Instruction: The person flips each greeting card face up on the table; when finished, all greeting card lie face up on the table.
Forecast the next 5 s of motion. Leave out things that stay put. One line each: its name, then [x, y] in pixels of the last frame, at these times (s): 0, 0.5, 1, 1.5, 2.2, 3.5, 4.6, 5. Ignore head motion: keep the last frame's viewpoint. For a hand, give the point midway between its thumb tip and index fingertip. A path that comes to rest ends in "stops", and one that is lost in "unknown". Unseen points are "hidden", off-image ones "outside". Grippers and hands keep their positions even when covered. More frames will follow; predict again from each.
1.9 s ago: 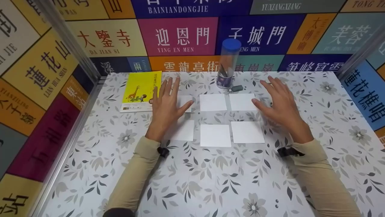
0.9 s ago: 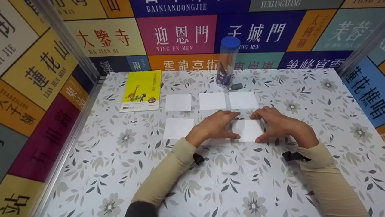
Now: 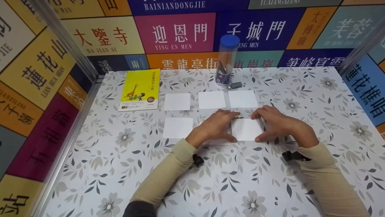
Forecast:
greeting card with red calligraphy 桃李满天下: [247, 130] [247, 129] [245, 121] [247, 117] [248, 115] [249, 129] [256, 121] [256, 121]
greeting card with red calligraphy 师恩难忘: [217, 140] [217, 140] [217, 140] [217, 140] [217, 140] [217, 140] [214, 129] [214, 129]
left hand: [241, 124] [240, 124] [242, 112] [240, 100] [240, 108] [228, 118] [214, 127] [214, 129]
right hand: [258, 126] [257, 126] [252, 116] [251, 107] [258, 105] [237, 117] [224, 125] [224, 126]

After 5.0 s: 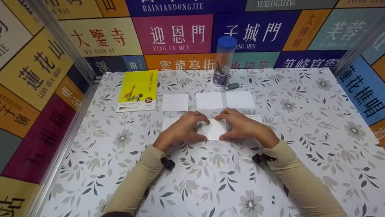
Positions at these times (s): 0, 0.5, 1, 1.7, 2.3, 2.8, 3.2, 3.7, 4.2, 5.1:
greeting card with red calligraphy 师恩难忘: [212, 129] [213, 129] [213, 129] [211, 121] [220, 118] [212, 122] [214, 125] [214, 125] [215, 125] [219, 122]
left hand: [212, 129] [210, 126] [211, 126] [217, 113] [215, 104] [206, 112] [206, 123] [206, 119] [197, 109] [175, 113]
right hand: [222, 126] [223, 127] [223, 126] [218, 113] [227, 106] [224, 117] [225, 121] [225, 123] [213, 120] [185, 124]

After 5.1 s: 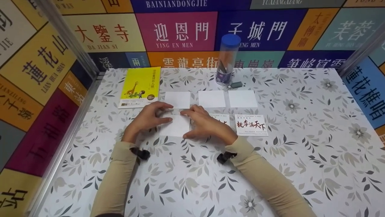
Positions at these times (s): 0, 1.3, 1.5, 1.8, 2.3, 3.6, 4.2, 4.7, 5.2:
left hand: [176, 111] [181, 99] [185, 101] [178, 105] [174, 113] [223, 93] [236, 97] stops
right hand: [186, 122] [180, 106] [183, 109] [187, 107] [186, 120] [252, 93] [255, 98] stops

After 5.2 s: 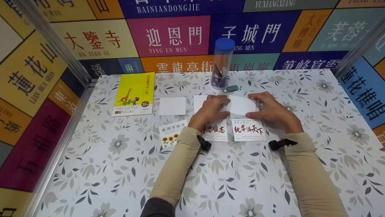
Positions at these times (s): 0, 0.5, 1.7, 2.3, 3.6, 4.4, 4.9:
greeting card with pink carnations: [242, 105] [243, 105] [242, 102] [237, 96] [242, 106] [238, 108] [238, 108]
left hand: [233, 104] [236, 101] [236, 92] [241, 89] [232, 98] [197, 100] [198, 100]
right hand: [252, 103] [252, 105] [256, 91] [239, 90] [253, 102] [228, 99] [218, 101]

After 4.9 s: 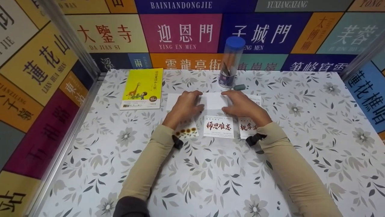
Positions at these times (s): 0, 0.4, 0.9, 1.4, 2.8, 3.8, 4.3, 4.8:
greeting card with plum blossoms and black text: [214, 101] [214, 100] [218, 90] [219, 86] [215, 101] [221, 100] stops
left hand: [206, 97] [212, 95] [216, 84] [212, 91] [193, 94] [175, 96] [178, 94] [178, 87]
right hand: [226, 99] [224, 99] [221, 89] [229, 82] [218, 97] [193, 103] [193, 104] [189, 102]

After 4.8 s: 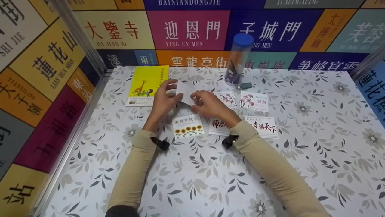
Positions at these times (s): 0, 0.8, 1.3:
left hand: [184, 84] [193, 92] [182, 86]
right hand: [195, 100] [199, 86] [201, 89]

